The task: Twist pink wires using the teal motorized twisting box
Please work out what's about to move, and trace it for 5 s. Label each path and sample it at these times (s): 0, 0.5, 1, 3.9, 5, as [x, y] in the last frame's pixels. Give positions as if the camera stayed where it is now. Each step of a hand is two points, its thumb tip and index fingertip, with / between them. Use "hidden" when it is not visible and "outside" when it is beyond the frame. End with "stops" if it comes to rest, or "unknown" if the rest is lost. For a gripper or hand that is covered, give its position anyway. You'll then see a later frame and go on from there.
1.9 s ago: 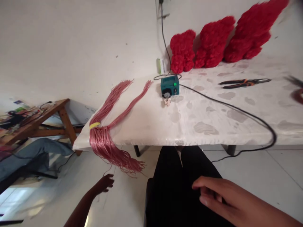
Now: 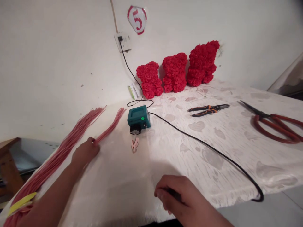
small white bottle with green label: [134, 91] [134, 91] [134, 91] hidden outside
left hand: [99, 143]/[94, 142] [110, 129]/[108, 131] [111, 130]/[108, 130] unknown

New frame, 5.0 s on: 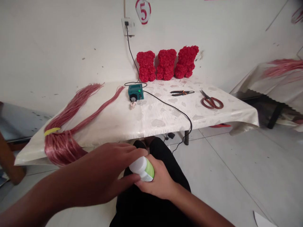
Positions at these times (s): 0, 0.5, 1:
left hand: [141, 174]/[138, 168] [142, 182]/[144, 167] [143, 171]/[139, 170]

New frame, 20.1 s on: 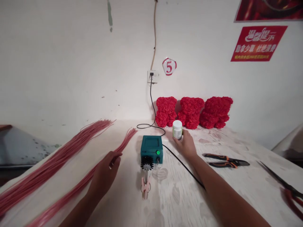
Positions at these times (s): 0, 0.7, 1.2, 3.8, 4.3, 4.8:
small white bottle with green label: [178, 130] [171, 133] [157, 114] [147, 113] stops
left hand: [120, 157]/[123, 157] [173, 140]/[169, 131] [160, 116]/[156, 115] [150, 119]/[149, 120] [150, 118]/[149, 119] [142, 114]/[142, 116]
right hand: [174, 137]/[178, 130] [173, 137]/[174, 127] [172, 138]/[174, 128] [173, 140]/[171, 139] [173, 140]/[172, 138] [175, 138]/[179, 143]

